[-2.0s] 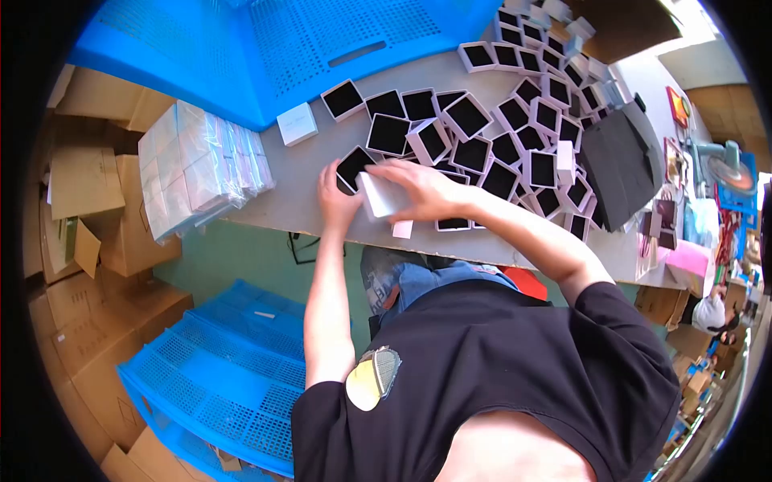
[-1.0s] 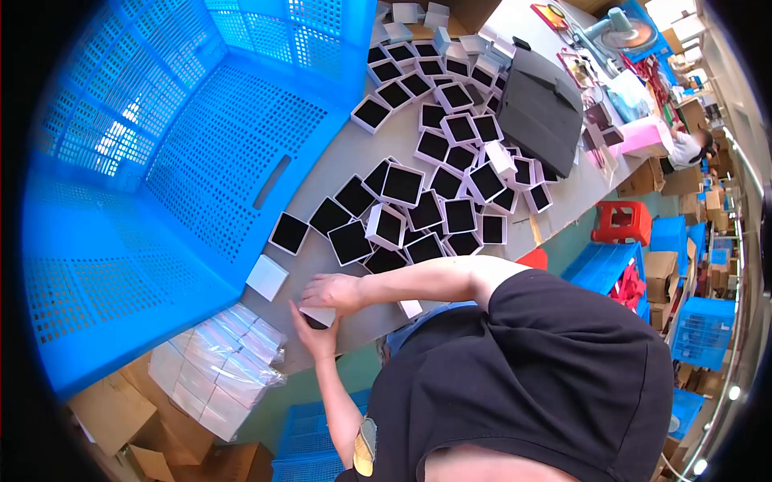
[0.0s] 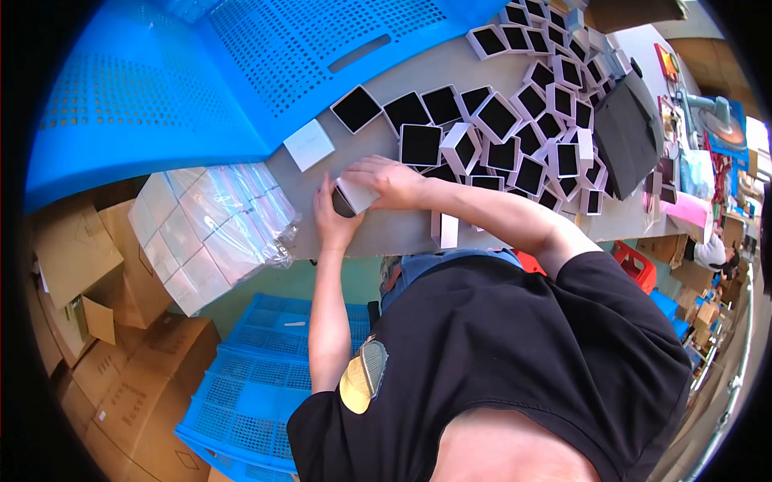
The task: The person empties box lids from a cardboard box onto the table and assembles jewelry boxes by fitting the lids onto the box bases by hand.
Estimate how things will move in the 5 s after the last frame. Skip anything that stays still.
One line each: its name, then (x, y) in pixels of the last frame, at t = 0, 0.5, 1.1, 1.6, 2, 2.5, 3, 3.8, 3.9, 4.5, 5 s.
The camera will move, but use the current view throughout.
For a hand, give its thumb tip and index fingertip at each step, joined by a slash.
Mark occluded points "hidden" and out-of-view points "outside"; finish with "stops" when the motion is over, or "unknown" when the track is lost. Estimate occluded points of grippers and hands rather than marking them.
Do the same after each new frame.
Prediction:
white box lid: (357, 193) (353, 197) (339, 172) stops
white box lid: hidden hidden outside outside outside outside outside (511, 4) (512, 4) (501, 2) outside
box base with black insert: hidden hidden outside outside outside (518, 17) (507, 8) (496, 10) (499, 10) hidden hidden
left hand: (365, 206)/(325, 174) (365, 208)/(327, 174) (346, 192)/(322, 169) (494, 75)/(496, 60) (511, 1)/outside (522, 30)/(506, 1) (503, 14)/outside (508, 20)/outside (509, 19)/outside (497, 16)/outside (506, 2)/outside
right hand: (374, 206)/(345, 180) (374, 208)/(339, 185) (419, 208)/(400, 189) (566, 15)/(557, 6) outside (547, 5)/outside (548, 7)/outside (517, 18)/outside (519, 17)/outside (513, 11)/outside outside

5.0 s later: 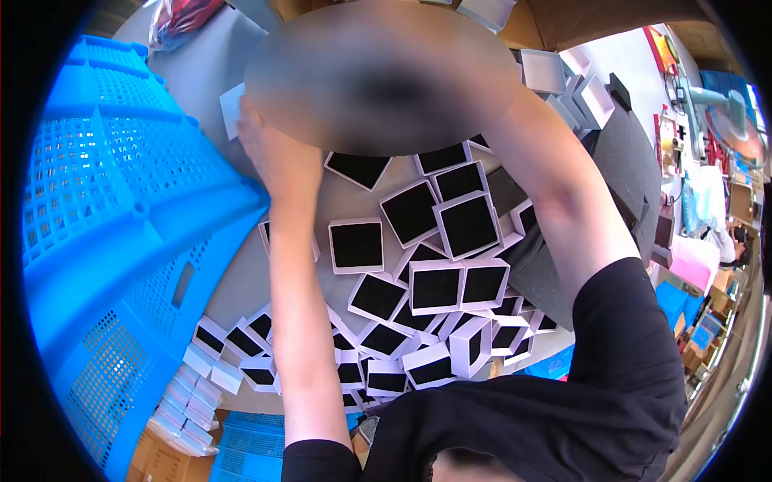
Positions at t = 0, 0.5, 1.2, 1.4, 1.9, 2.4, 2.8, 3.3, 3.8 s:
white box lid: (238, 111) (285, 127) stops
white box lid: hidden hidden hidden hidden hidden (422, 3) (410, 81) (411, 93) (396, 90)
box base with black insert: hidden hidden hidden hidden hidden (452, 87) (404, 107) (390, 109) hidden
left hand: (302, 115)/(272, 89) (373, 127)/(311, 74) (371, 129)/(329, 69) (372, 127)/(341, 77) (315, 130)/(306, 123) (441, 116)/(432, 78) (397, 124)/(380, 88) (400, 127)/(368, 53) (382, 114)/(379, 70)
right hand: (354, 22)/outside (378, 95)/(365, 72) (391, 125)/(344, 106) (389, 128)/(347, 109) (347, 6)/outside outside (424, 86)/(411, 44) (427, 116)/(389, 83) (419, 100)/(399, 72)

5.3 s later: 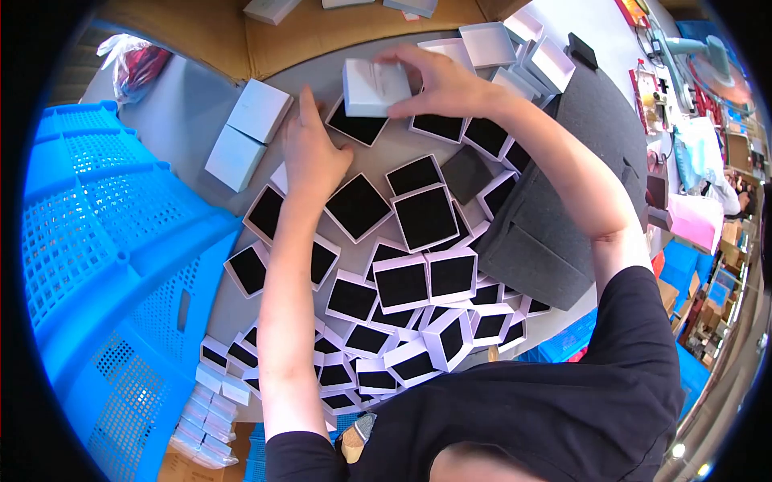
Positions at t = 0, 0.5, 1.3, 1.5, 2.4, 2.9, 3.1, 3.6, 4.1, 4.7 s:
white box lid: (374, 87) (368, 99) (359, 99) (355, 109) (247, 110) stops
box base with black insert: (357, 123) (344, 116) (345, 125) (335, 127) hidden hidden hidden hidden hidden hidden
white box lid: (444, 54) (444, 54) (444, 54) (444, 54) (439, 66) (428, 62) (423, 82) (404, 69) (367, 124) (317, 111)
box base with black insert: (438, 123) (438, 123) (438, 123) (438, 123) (438, 123) (392, 122) (377, 124) (370, 124) (348, 138) hidden
left hand: (359, 146)/(307, 89) (352, 137)/(308, 77) (351, 139)/(312, 79) (353, 140)/(313, 80) (327, 137)/(316, 88) (379, 145)/(375, 93) (359, 151)/(359, 96) (350, 153)/(336, 90) (353, 155)/(340, 86) (341, 174)/(319, 111)
right hand: (388, 112)/(377, 61) (394, 112)/(354, 75) (386, 121)/(347, 87) (385, 126)/(342, 105) (449, 74)/(436, 67) (448, 67)/(430, 57) (424, 57)/(409, 44) (421, 99)/(398, 48) (396, 151)/(357, 127) (494, 63)/(493, 57)

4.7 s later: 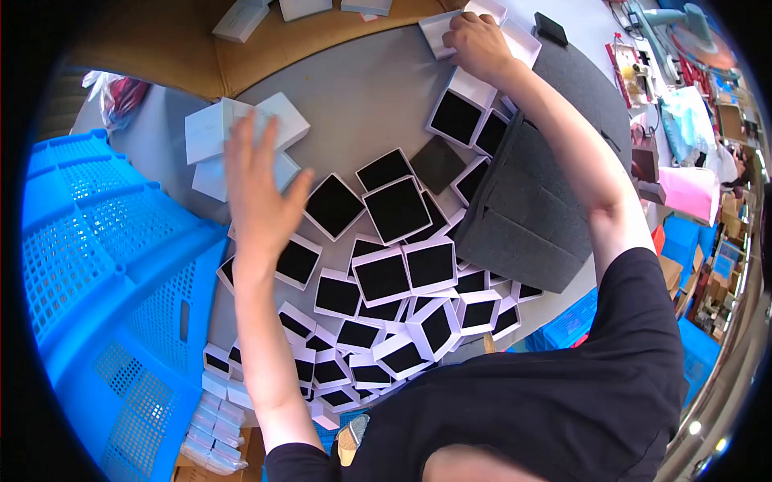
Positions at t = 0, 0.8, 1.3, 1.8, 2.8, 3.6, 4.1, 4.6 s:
white box lid: (280, 120) (277, 104) stops
white box lid: (442, 34) (365, 105) (356, 120) (363, 114) (316, 127) (239, 167) stops
box base with black insert: (397, 211) (359, 132) (339, 132) (341, 125) hidden hidden hidden hidden
white box lid: hidden hidden hidden hidden hidden (351, 117) (324, 115) (320, 169)
box base with black insert: (334, 206) (334, 206) (334, 206) (334, 206) (334, 206) (328, 198) (331, 178) (313, 190)
left hand: (309, 177)/(280, 120) (361, 142)/(324, 80) (362, 141)/(318, 80) (355, 141)/(322, 83) (315, 161)/(276, 106) (331, 228)/(307, 187) (331, 207)/(312, 165) (338, 202)/(289, 154)
right hand: (455, 51)/(454, 46) (346, 80)/(343, 78) (362, 134)/(328, 90) (380, 137)/(350, 88) (477, 53)/(484, 36) (354, 70)/(347, 60) (351, 124)/(318, 104) (338, 195)/(303, 147)

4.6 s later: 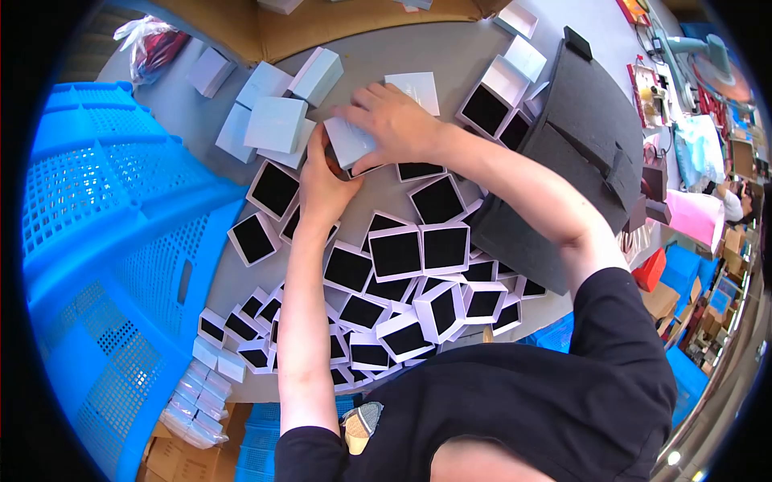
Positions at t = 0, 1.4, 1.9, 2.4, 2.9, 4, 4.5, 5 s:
white box lid: (350, 141) (343, 160) (357, 153) stops
white box lid: (413, 93) (413, 93) (413, 93) (404, 101) (426, 152) (422, 130) (417, 140) (401, 125)
box base with black insert: (420, 167) (420, 167) (420, 167) (420, 167) (420, 167) (399, 149) (388, 148) hidden
closed white jewelry box: (210, 71) (210, 71) (206, 67) (203, 63) (201, 60) (287, 179) stops
left hand: (362, 175)/(322, 123) (351, 186)/(318, 137) (237, 59)/(208, 55) (220, 76)/(208, 52) (216, 72)/(188, 57) (383, 164)/(365, 92) (391, 162)/(390, 94) (365, 148)/(367, 94)
right hand: (365, 167)/(338, 116) (372, 165)/(344, 157) (361, 159)/(342, 147) (415, 119)/(385, 83) (437, 171)/(405, 122) (420, 152)/(404, 93) (419, 160)/(397, 120) (453, 121)/(435, 99)

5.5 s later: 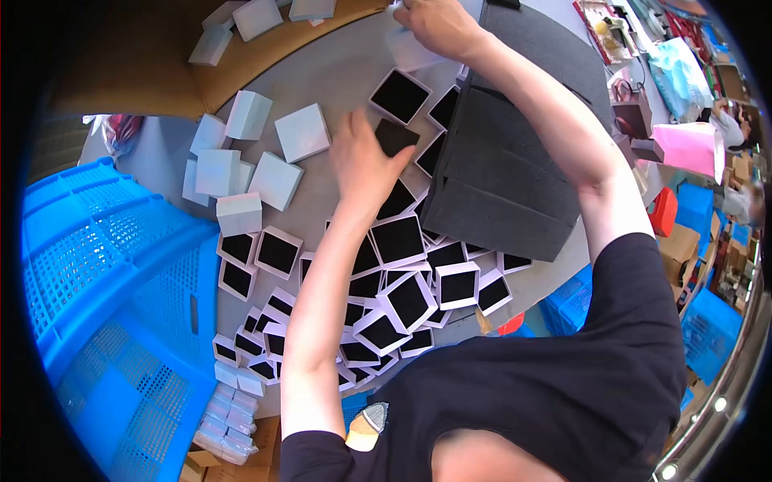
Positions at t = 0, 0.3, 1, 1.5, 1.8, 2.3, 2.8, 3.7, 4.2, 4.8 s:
white box lid: (413, 49) (399, 84) (395, 61) (378, 81) (382, 89) (278, 90) stops
box base with black insert: (399, 96) (398, 98) (392, 93) (362, 90) hidden hidden hidden hidden hidden hidden
white box lid: (444, 28) (444, 28) (444, 28) (444, 28) (444, 28) (428, 31) (401, 68) (384, 108) (341, 122) (341, 122)
box base with black insert: (446, 108) (446, 108) (446, 108) (446, 108) (446, 108) (444, 103) (384, 100) hidden hidden hidden
box base with black insert: (432, 155) (432, 155) (432, 155) (432, 155) (432, 155) (432, 155) (432, 155) (432, 155) (435, 166) (393, 97)
white box lid: hidden hidden hidden hidden hidden hidden hidden (469, 61) (461, 70) (443, 68)
left hand: (402, 146)/(361, 111) (393, 115)/(359, 82) (377, 111)/(368, 63) (379, 111)/(345, 54) (380, 109)/(368, 52) (417, 117)/(442, 84) (374, 120)/(361, 78) (377, 126)/(370, 67) (424, 179)/(447, 134) (382, 120)/(373, 69)
right hand: (409, 30)/(406, 14) (409, 88)/(400, 64) (389, 73)/(388, 39) (396, 99)/(362, 67) (391, 102)/(367, 71) (429, 48)/(433, 18) (406, 83)/(386, 46) (395, 121)/(370, 87) (453, 46)/(453, 46) (440, 56)/(444, 48)

